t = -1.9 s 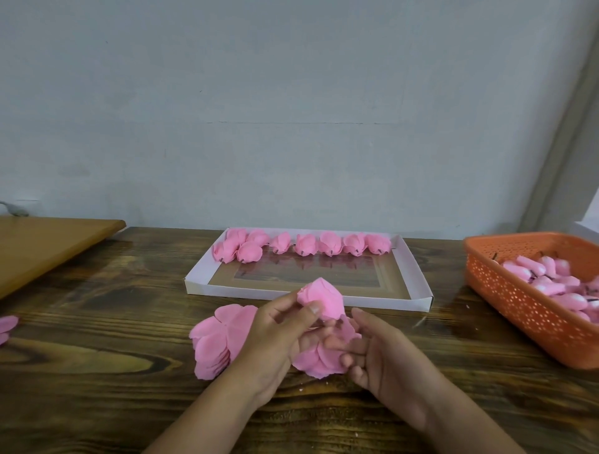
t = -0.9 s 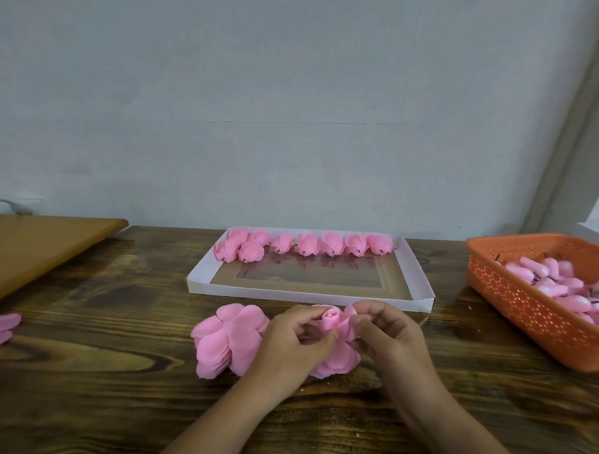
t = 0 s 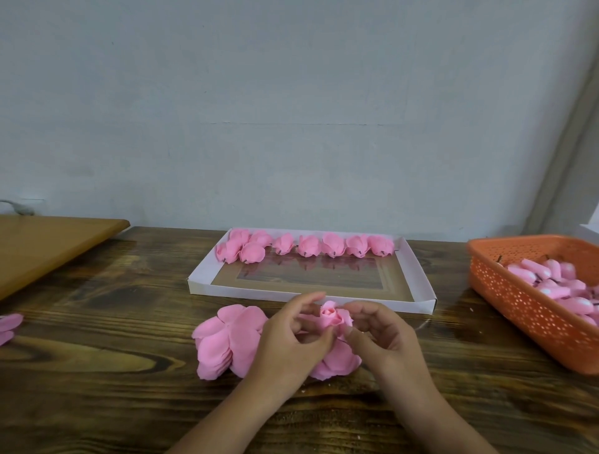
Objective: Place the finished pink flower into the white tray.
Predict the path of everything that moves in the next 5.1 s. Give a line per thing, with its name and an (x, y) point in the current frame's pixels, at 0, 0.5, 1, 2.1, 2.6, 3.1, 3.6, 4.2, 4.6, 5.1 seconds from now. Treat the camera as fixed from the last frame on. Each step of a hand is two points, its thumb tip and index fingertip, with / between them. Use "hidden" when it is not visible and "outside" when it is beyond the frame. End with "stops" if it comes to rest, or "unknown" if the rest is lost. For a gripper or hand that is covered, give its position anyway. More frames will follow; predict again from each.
pink rose bud: (333, 318) (338, 322) (338, 322) (335, 321) (339, 319) (343, 320) (324, 336) (308, 331) (311, 336) (304, 346)
left hand: (335, 325)/(330, 289) (345, 333)/(338, 313) (344, 335)/(340, 311) (341, 327)/(348, 309) (344, 322)/(353, 306) (346, 323)/(354, 309) (369, 360)/(367, 323) (327, 299)/(346, 324) (328, 291)/(327, 330) (311, 292)/(315, 334)
right hand: (341, 327)/(338, 314) (352, 323)/(337, 310) (349, 322)/(347, 321) (348, 319)/(339, 325) (347, 325)/(346, 309) (346, 326)/(330, 313) (330, 349)/(305, 327) (313, 358)/(301, 346) (319, 352)/(318, 377) (311, 364)/(314, 386)

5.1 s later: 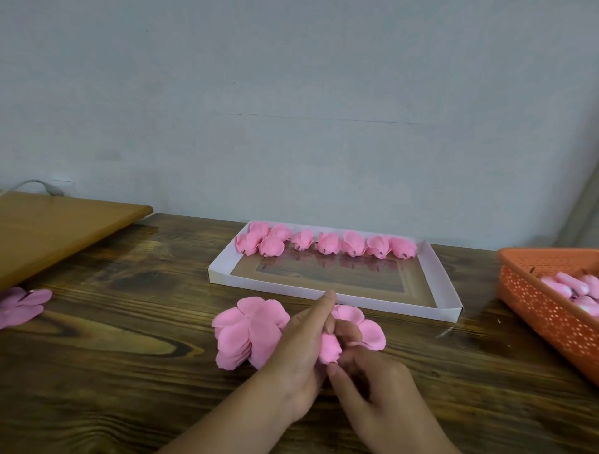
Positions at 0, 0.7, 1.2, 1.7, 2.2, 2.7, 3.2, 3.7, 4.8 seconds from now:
pink rose bud: (328, 344) (327, 346) (326, 345) (330, 347) (330, 342) (335, 343) (334, 345) (308, 315) (314, 319)
left hand: (336, 290)/(341, 334) (339, 296)/(332, 337) (339, 296)/(321, 334) (344, 303)/(324, 337) (338, 291)/(347, 332) (342, 297)/(350, 333) (345, 303)/(344, 332) (310, 282)/(309, 302) (314, 287)/(314, 305)
right hand: (333, 364)/(335, 386) (330, 364)/(329, 391) (323, 360)/(329, 381) (334, 362)/(341, 393) (342, 361)/(339, 387) (348, 359)/(350, 385) (349, 363)/(349, 386) (379, 328)/(387, 321) (375, 331)/(379, 335)

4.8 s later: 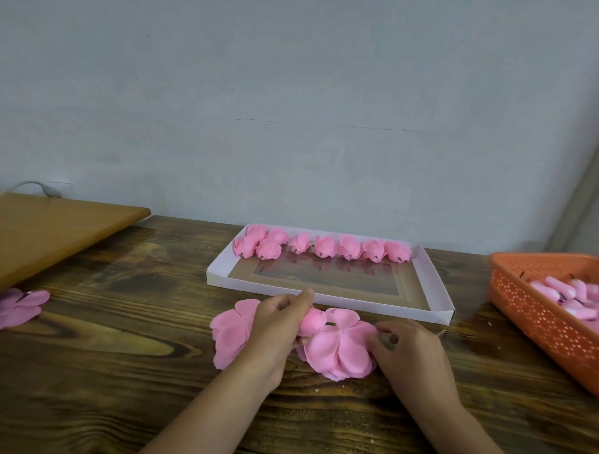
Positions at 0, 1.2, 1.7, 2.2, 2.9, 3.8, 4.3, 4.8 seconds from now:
pink rose bud: (310, 321) (311, 321) (314, 321) (321, 325) (319, 326) (322, 327) (324, 333) (326, 333)
pink five-petal sheet: (341, 335) (355, 333) (369, 324) (341, 337) (342, 337) (345, 333) (333, 336) (332, 336)
left hand: (310, 289)/(311, 307) (311, 289)/(312, 306) (309, 288)/(313, 314) (313, 292)/(310, 319) (312, 294)/(314, 320) (314, 297)/(315, 322) (326, 304)/(328, 330) (327, 320)/(330, 333)
right hand: (369, 333)/(374, 337) (379, 324)/(364, 333) (391, 316)/(391, 337) (355, 324)/(366, 354) (361, 316)/(356, 344) (354, 350)/(350, 338) (340, 349)/(339, 334) (336, 353)/(333, 330)

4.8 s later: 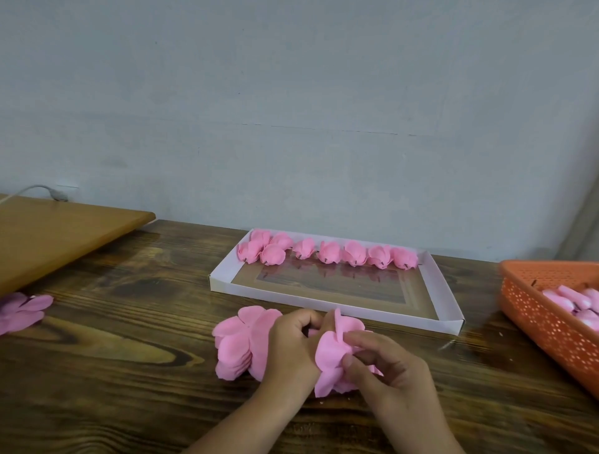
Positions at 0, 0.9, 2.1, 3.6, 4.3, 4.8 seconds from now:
pink rose bud: (331, 344) (348, 334) (353, 337) (369, 348) (360, 342) (359, 332)
pink five-petal sheet: (338, 348) (356, 339) (362, 337) (382, 343) (374, 336) (376, 335)
left hand: (333, 329)/(335, 343) (361, 329)/(364, 316) (373, 345)/(366, 318) (371, 353)/(373, 333) (367, 345)/(373, 329) (351, 337)/(359, 324)
right hand: (341, 364)/(338, 341) (360, 347)/(359, 325) (370, 348)/(365, 333) (393, 337)/(381, 337) (380, 330)/(373, 311) (391, 334)/(381, 341)

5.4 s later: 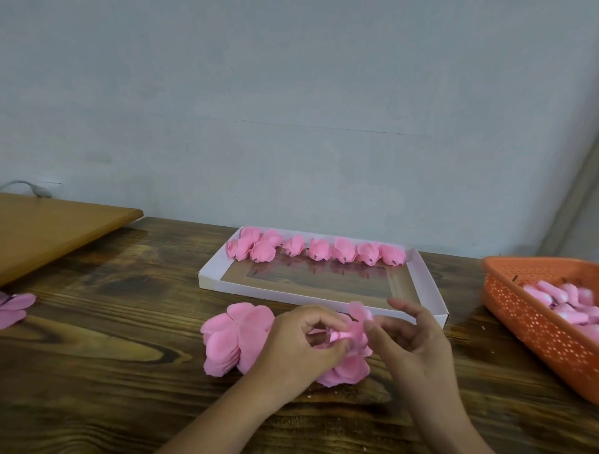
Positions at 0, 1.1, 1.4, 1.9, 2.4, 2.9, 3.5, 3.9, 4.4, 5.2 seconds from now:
pink rose bud: (344, 336) (353, 335) (356, 343) (350, 347) (354, 333) (355, 336) (366, 318) (353, 323) (349, 322) (359, 323)
pink five-petal sheet: (357, 331) (364, 334) (366, 340) (354, 342) (361, 332) (362, 336) (368, 318) (355, 323) (352, 322) (362, 323)
left hand: (350, 339)/(355, 322) (355, 347)/(353, 333) (363, 359)/(361, 343) (367, 361)/(366, 351) (359, 342)/(355, 327) (359, 348)/(360, 331) (368, 343)/(344, 289) (361, 328)/(348, 314) (349, 327)/(347, 312) (360, 335)/(358, 323)
right hand: (364, 326)/(383, 301) (381, 318)/(365, 330) (374, 326)/(362, 334) (358, 335)/(341, 321) (362, 343)/(352, 321) (359, 358)/(350, 327) (373, 339)/(368, 313) (363, 340)/(351, 315) (360, 334)/(360, 314) (362, 342)/(364, 308)

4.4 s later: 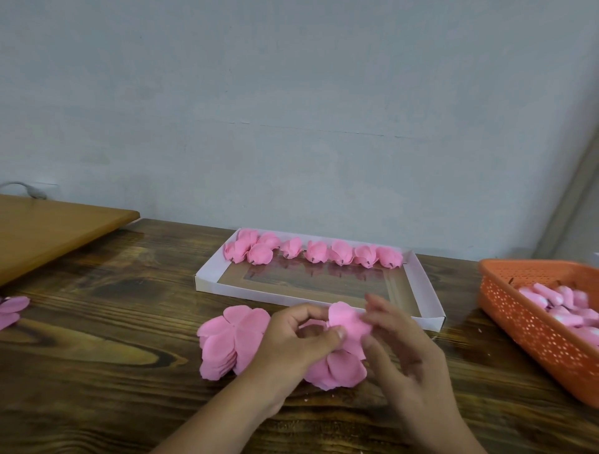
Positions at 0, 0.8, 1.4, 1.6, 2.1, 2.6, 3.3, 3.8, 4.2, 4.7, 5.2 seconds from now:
pink rose bud: (346, 325) (356, 327) (356, 325) (354, 324) (353, 325) (354, 340) (351, 339) (349, 340) (347, 346) (346, 351) (355, 342)
pink five-petal sheet: (349, 325) (359, 327) (359, 325) (357, 324) (355, 325) (356, 342) (353, 341) (351, 342) (349, 348) (348, 352) (356, 343)
left hand: (346, 330)/(344, 315) (357, 338)/(355, 326) (352, 329)/(344, 286) (353, 338)/(339, 287) (350, 338)/(337, 281) (331, 330)/(351, 313) (327, 317)/(335, 302) (328, 326)/(345, 314) (320, 340)/(351, 329) (333, 332)/(348, 281) (341, 339)/(354, 332)
right hand: (357, 337)/(357, 318) (359, 345)/(361, 311) (359, 348)/(360, 318) (359, 348)/(360, 318) (358, 344)/(356, 308) (358, 350)/(348, 325) (354, 351)/(345, 322) (347, 353)/(341, 322) (343, 353)/(337, 326) (343, 354)/(337, 329) (353, 347)/(350, 319)

